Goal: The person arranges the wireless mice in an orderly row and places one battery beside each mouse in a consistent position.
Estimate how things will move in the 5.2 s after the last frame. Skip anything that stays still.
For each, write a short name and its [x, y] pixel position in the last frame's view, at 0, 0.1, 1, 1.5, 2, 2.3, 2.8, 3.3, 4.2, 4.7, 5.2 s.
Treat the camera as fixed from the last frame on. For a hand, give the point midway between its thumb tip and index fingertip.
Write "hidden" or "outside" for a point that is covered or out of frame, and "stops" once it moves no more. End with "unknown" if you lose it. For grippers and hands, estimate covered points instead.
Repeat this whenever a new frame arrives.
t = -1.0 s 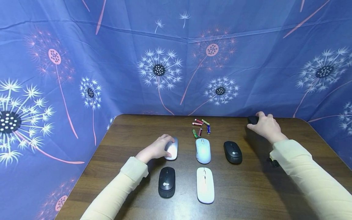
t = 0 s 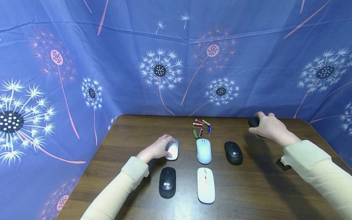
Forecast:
black wireless mouse: [256, 125] [256, 125] [252, 139] [250, 145] [250, 154] [248, 160] [244, 168] [241, 174] [239, 181] stops
right hand: [259, 123] [258, 123] [253, 137] [251, 144] [249, 154] [248, 160] [244, 167] [241, 174] [238, 182] stops

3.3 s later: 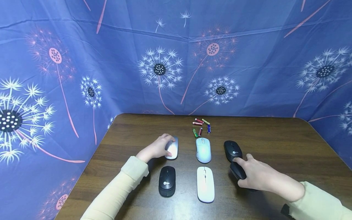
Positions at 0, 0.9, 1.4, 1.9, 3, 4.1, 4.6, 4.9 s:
black wireless mouse: [241, 174] [238, 180] [238, 182] [239, 182] [240, 186] stops
right hand: [241, 173] [238, 181] [237, 182] [237, 182] [241, 191] [241, 192] [241, 189] [240, 186]

